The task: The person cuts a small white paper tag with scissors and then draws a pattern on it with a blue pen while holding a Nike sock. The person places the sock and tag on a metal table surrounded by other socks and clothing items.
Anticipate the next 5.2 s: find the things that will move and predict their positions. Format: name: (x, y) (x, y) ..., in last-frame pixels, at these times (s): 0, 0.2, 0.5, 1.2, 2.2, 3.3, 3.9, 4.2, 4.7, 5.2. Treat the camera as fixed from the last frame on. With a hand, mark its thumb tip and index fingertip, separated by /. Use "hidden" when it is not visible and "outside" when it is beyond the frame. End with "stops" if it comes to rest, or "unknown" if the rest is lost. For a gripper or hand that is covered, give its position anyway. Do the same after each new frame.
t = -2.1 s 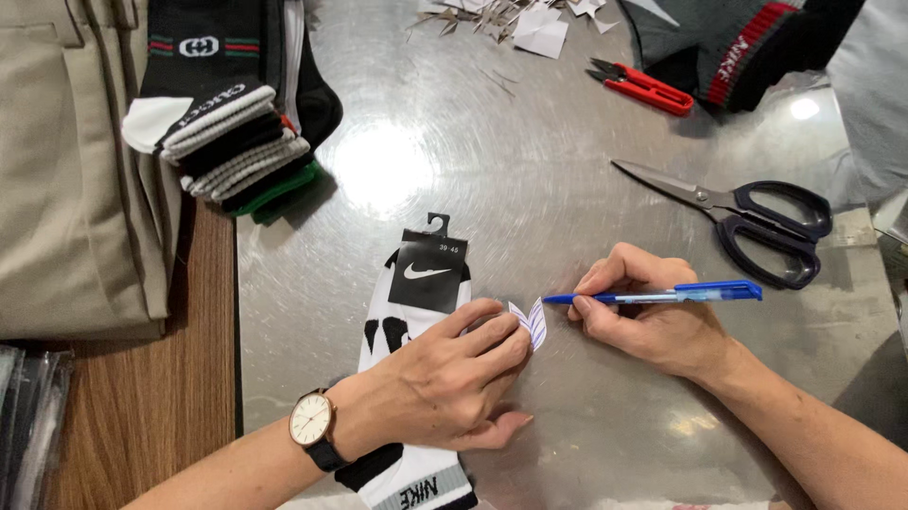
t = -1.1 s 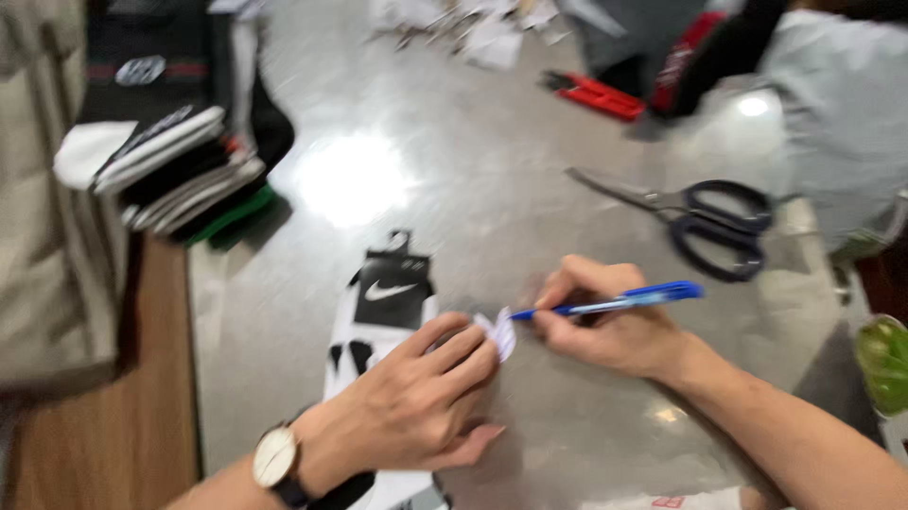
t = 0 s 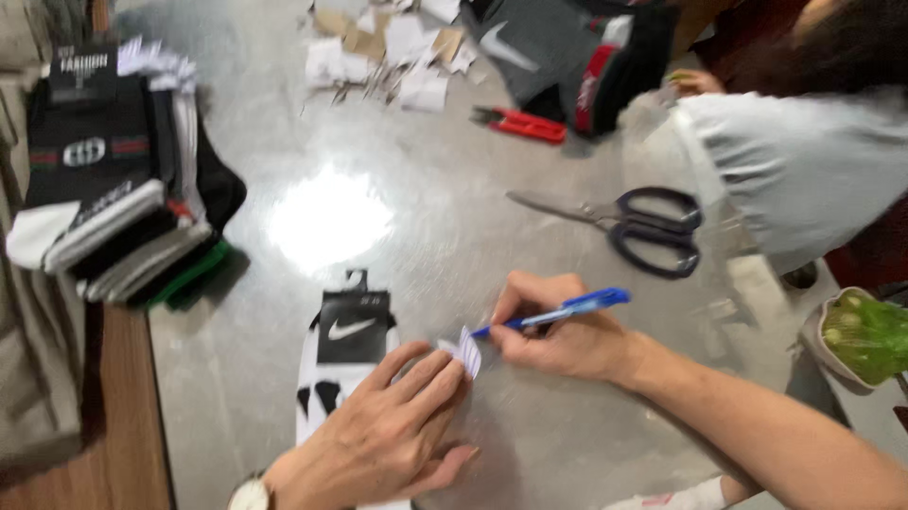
blue ballpoint pen: (550, 316) (559, 312) (561, 311) (570, 308) (564, 311) (567, 324) (564, 325) (565, 333) (562, 341) (571, 322)
left hand: (469, 452)/(458, 383) (461, 450)/(441, 397) (459, 453)/(442, 401) (459, 453)/(441, 403) (460, 452)/(443, 403) (459, 451)/(443, 396) (460, 452)/(442, 397) (458, 451)/(440, 395) (459, 452)/(442, 395) (462, 451)/(451, 387)
right hand: (498, 332)/(506, 321) (501, 330)/(506, 318) (501, 329)/(506, 321) (508, 332)/(514, 324) (503, 331)/(512, 325) (506, 345)/(516, 336) (504, 348)/(515, 339) (505, 354)/(517, 344) (503, 363)/(514, 351) (511, 346)/(522, 335)

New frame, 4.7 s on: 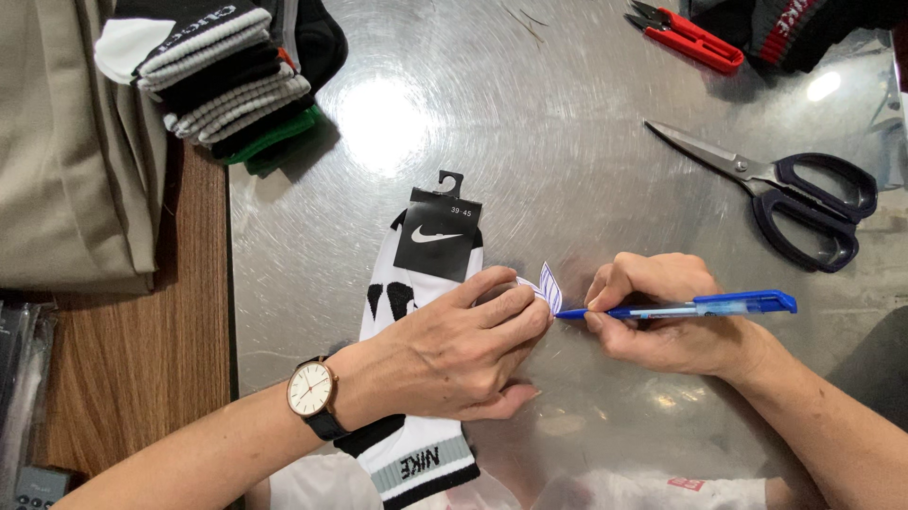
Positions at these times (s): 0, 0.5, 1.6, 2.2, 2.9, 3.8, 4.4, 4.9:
blue ballpoint pen: (675, 310) (693, 291) (693, 291) (695, 285) (695, 280) (680, 279) (674, 286) (673, 290)
small wing-shaped white paper tag: (545, 292) (565, 302) (566, 306) (565, 307) (567, 307) (563, 295) stops
right hand: (594, 317)/(613, 307) (608, 302)/(626, 292) (606, 298)/(627, 291) (608, 292)/(626, 286) (609, 283)/(624, 279) (595, 276)/(611, 272) (591, 284)/(607, 280) (588, 291)/(605, 284)

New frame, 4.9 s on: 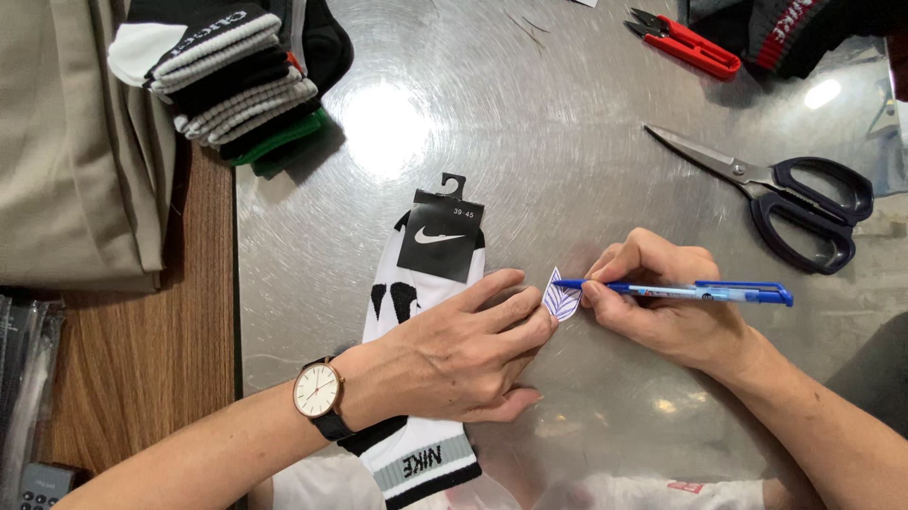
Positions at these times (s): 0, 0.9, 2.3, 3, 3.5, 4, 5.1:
blue ballpoint pen: (672, 292) (663, 298) (666, 297) (704, 278) (674, 308) (674, 301) (675, 300)
left hand: (534, 401)/(519, 340) (532, 394)/(526, 337) (510, 365)/(538, 324) (512, 375)/(546, 317) (507, 374)/(542, 321) (506, 375)/(532, 326) (506, 375)/(535, 327)
right hand: (588, 292)/(605, 286) (583, 309)/(598, 295) (586, 316)/(608, 308) (615, 296)/(631, 289) (594, 321)/(618, 312) (593, 311)/(613, 301) (594, 314)/(616, 303)

